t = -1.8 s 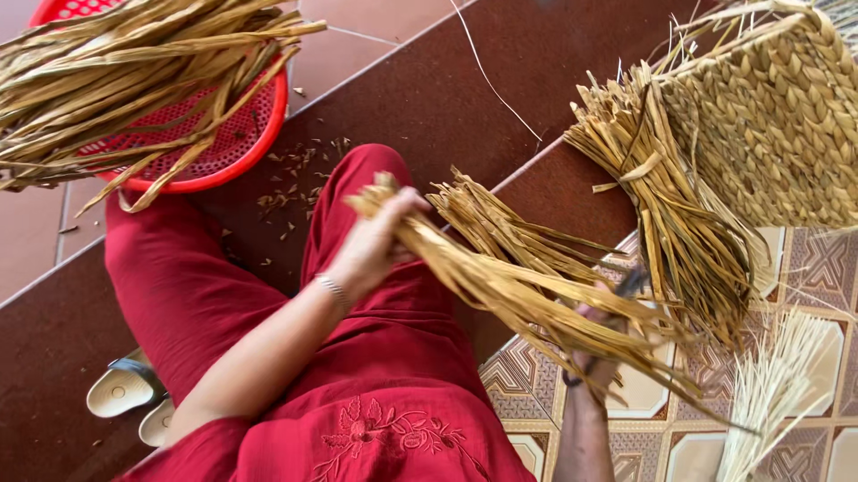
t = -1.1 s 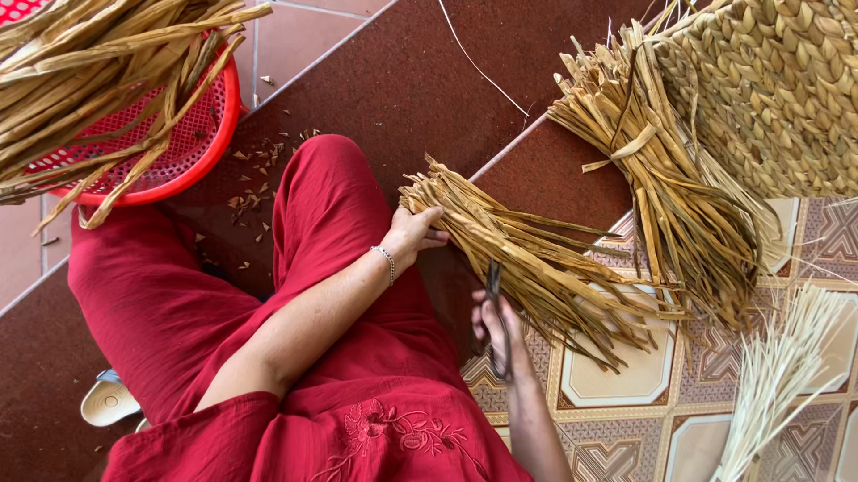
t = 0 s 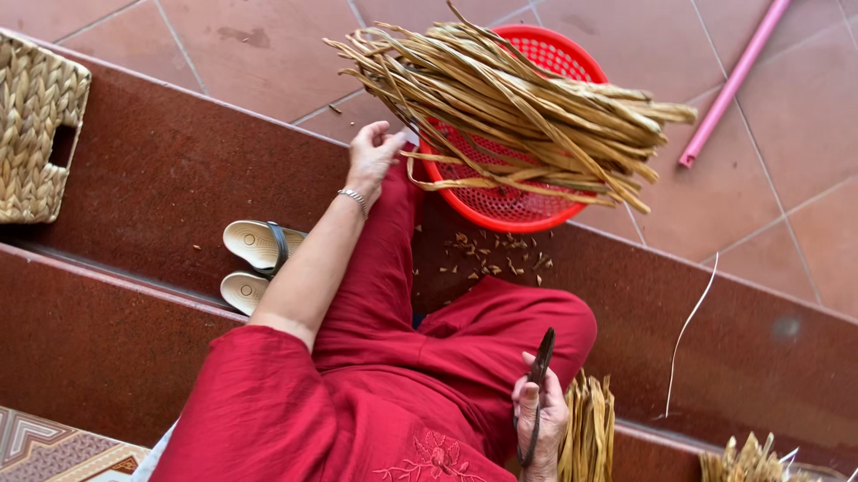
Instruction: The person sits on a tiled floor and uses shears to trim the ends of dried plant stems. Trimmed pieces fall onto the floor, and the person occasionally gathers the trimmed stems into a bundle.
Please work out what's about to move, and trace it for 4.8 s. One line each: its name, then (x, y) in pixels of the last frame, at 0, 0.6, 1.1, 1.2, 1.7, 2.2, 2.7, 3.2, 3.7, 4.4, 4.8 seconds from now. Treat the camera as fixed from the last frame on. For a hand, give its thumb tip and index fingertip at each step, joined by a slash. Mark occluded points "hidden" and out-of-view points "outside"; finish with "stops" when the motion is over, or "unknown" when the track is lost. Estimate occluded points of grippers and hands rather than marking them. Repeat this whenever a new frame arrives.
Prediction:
dark metal shears: (535, 388) (457, 271) (438, 220) (438, 218) (438, 216) (435, 215) (442, 215) (430, 224) (432, 223) (426, 200) (416, 194)
left hand: (401, 136)/(391, 125) (409, 129)/(408, 133) (410, 157)/(407, 158) (411, 158)/(408, 158) (414, 162)/(412, 165) (410, 161)/(407, 163) (388, 160)/(383, 156) (387, 115)/(387, 104) (388, 134)/(387, 139) (378, 158)/(379, 154) (385, 158)/(388, 156)
right hand: (529, 383)/(527, 359) (468, 253)/(438, 255) (452, 192)/(416, 214) (453, 191)/(417, 214) (449, 190)/(416, 210) (448, 190)/(419, 218) (457, 187)/(422, 215) (445, 206)/(409, 229) (445, 203)/(413, 226) (428, 179)/(410, 204) (418, 169)/(399, 200)

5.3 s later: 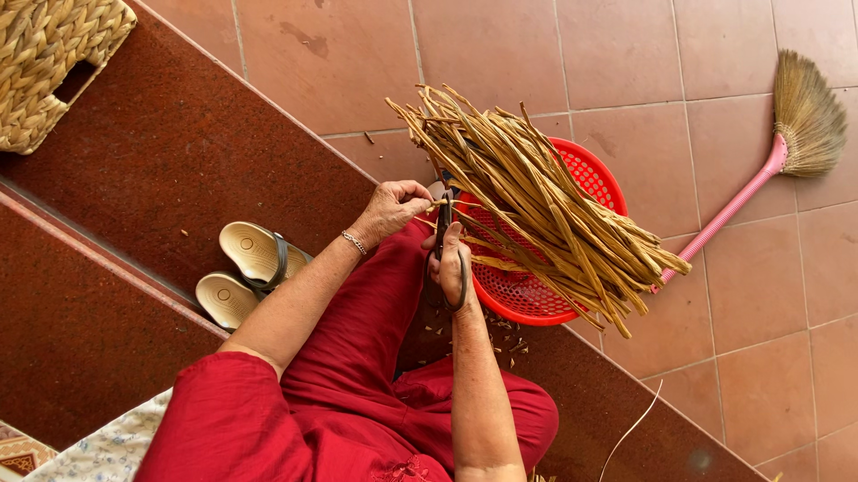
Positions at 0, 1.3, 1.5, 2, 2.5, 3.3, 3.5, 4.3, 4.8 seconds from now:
dark metal shears: (445, 241) (513, 366) (516, 364) (563, 393) (563, 414) (506, 410) (502, 409) (500, 397) (482, 370)
small bunch of dried stems: hidden (506, 250) (511, 249) (453, 324) (453, 360) (460, 338) (457, 337) (467, 345) (472, 318)
left hand: (426, 202)/(430, 203) (529, 304)/(545, 300) (536, 309)/(556, 298) (503, 361)/(513, 359) (517, 394)/(525, 384) (510, 357)/(513, 355) (510, 356)/(511, 355) (504, 358)/(503, 359) (523, 317)/(520, 298)
right hand: (461, 224)/(427, 248) (548, 373)/(514, 342) (544, 370)/(513, 340) (555, 369)/(569, 362) (534, 384)/(568, 379) (507, 415)/(499, 368) (507, 416)/(495, 367) (510, 401)/(482, 368) (487, 350)/(468, 349)

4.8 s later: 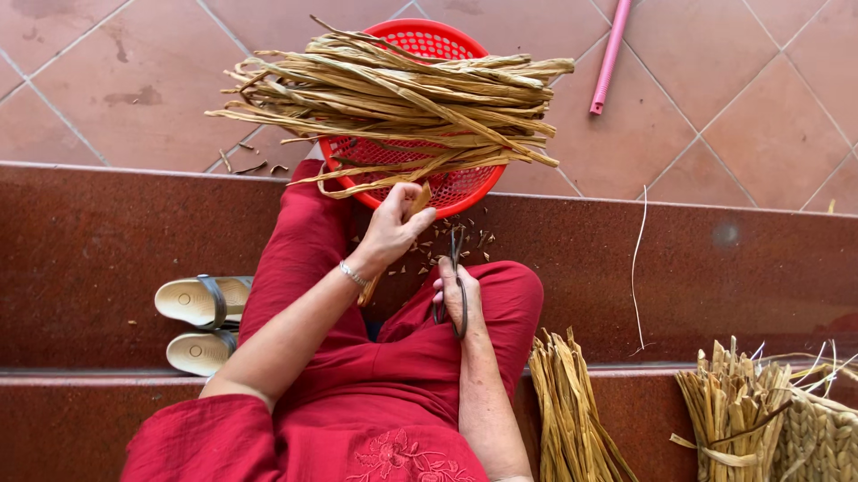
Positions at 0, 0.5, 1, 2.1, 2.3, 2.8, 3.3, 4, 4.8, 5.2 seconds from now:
dark metal shears: (454, 278) (465, 268) (520, 251) (447, 293) (447, 294) (446, 297) (467, 284) (473, 276) (470, 282) (459, 304)
small bunch of dried stems: (391, 241) (396, 174) (417, 249) (396, 293) (396, 294) (395, 292) (396, 260) (413, 172) (411, 259) (420, 264)
left hand: (433, 210)/(424, 196) (469, 136)/(471, 132) (458, 251)/(453, 245) (434, 250)/(437, 246) (433, 253)/(437, 253) (436, 258)/(437, 260) (410, 215)/(419, 217) (475, 167)/(480, 157) (458, 231)/(459, 234) (454, 263)/(448, 264)
right hand: (443, 259)/(436, 269) (461, 251)/(446, 252) (500, 233)/(515, 217) (435, 291)/(438, 260) (437, 295)/(441, 261) (437, 298)/(446, 261) (497, 267)/(451, 265) (502, 261)/(458, 257) (476, 276)/(453, 258) (456, 298)/(449, 280)

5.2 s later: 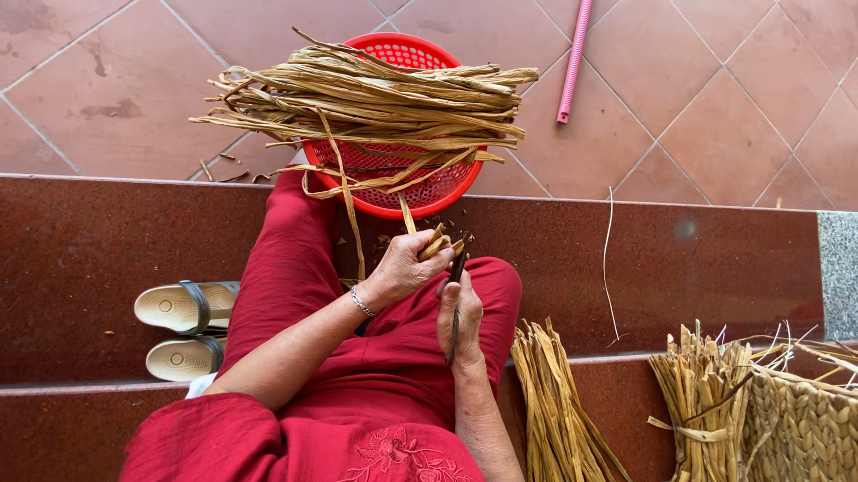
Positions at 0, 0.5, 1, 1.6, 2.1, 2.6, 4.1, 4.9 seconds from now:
dark metal shears: (456, 292) (453, 293) (464, 291) (470, 284) (471, 281) (470, 274) (469, 286) (474, 265)
small bunch of dried stems: (418, 254) (416, 256) (376, 262) (388, 197) (404, 199) (414, 260) (372, 223) (391, 277)
left hand: (451, 252)/(444, 254) (446, 256)/(442, 260) (376, 214)/(387, 216) (438, 161)/(426, 164) (458, 171)/(451, 167) (458, 231)/(462, 236) (412, 190)/(404, 180) (427, 275)/(429, 275)
right hand: (453, 284)/(445, 272) (449, 285)/(441, 278) (489, 272)/(451, 272) (494, 266)/(455, 266) (494, 264)/(456, 266) (472, 267)/(452, 258) (497, 268)/(456, 268) (454, 253)/(463, 241)

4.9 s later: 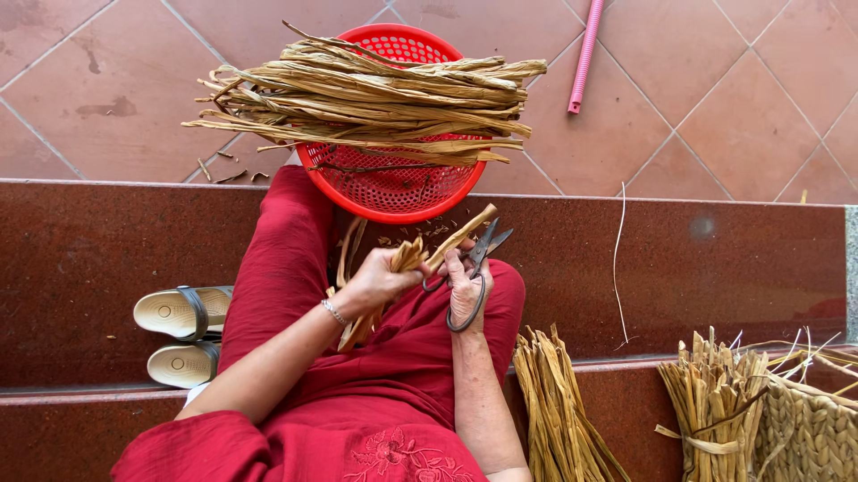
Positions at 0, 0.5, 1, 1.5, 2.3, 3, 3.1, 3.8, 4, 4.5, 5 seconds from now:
dark metal shears: (472, 266) (449, 284) (448, 290) (483, 290) (489, 290) (445, 306) (440, 309) (439, 305) (436, 305) (451, 289) (454, 286)
small bunch of dried stems: (386, 278) (396, 277) (393, 276) (406, 273) (399, 294) (392, 280) (392, 279) (393, 284) (391, 282) (379, 274) (383, 231)
left hand: (423, 277)/(425, 276) (429, 249)/(435, 242) (419, 253)/(425, 245) (434, 275)/(436, 272) (434, 282)/(442, 288) (429, 261)/(426, 261) (426, 263)/(426, 264) (427, 262)/(429, 271) (427, 261)/(426, 270) (403, 237)/(410, 250) (418, 202)/(413, 202)
right hand: (450, 254)/(460, 241) (418, 284)/(430, 264) (416, 290)/(433, 267) (446, 277)/(467, 257) (456, 282)/(472, 261) (432, 300)/(431, 275) (424, 299)/(425, 287) (434, 299)/(427, 289) (430, 300)/(434, 275) (458, 272)/(435, 277) (447, 268)/(435, 268)

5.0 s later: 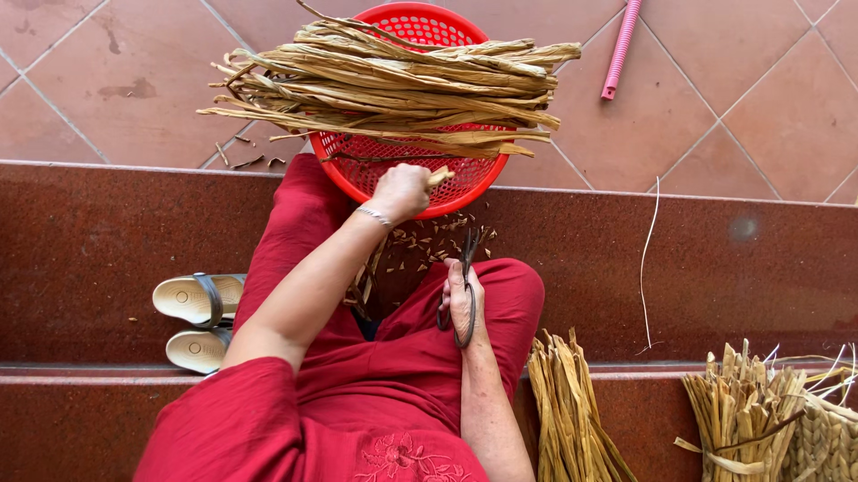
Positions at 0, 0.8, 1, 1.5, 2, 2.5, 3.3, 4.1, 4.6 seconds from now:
dark metal shears: (464, 281) (485, 279) (505, 274) (485, 288) (451, 300) (449, 303) (469, 279) (472, 272) (481, 274)
small bunch of dried stems: (393, 221) (405, 231) (406, 268) (406, 280) (399, 277) (396, 278) (395, 271) (411, 176) (394, 185)
left hand: (429, 192)/(425, 192) (451, 216)/(458, 215) (453, 265)/(464, 262) (454, 265)/(453, 256) (442, 255)/(439, 254) (440, 256)/(438, 264) (430, 242)/(433, 250) (449, 160)/(454, 157) (437, 168)/(442, 168)
right hand: (457, 263)/(445, 261) (465, 267)/(474, 253) (479, 261)/(500, 242) (449, 279)/(471, 254) (439, 294)/(442, 266) (439, 296)/(445, 267) (488, 272)/(452, 264) (465, 256)/(457, 251) (474, 256)/(468, 249)

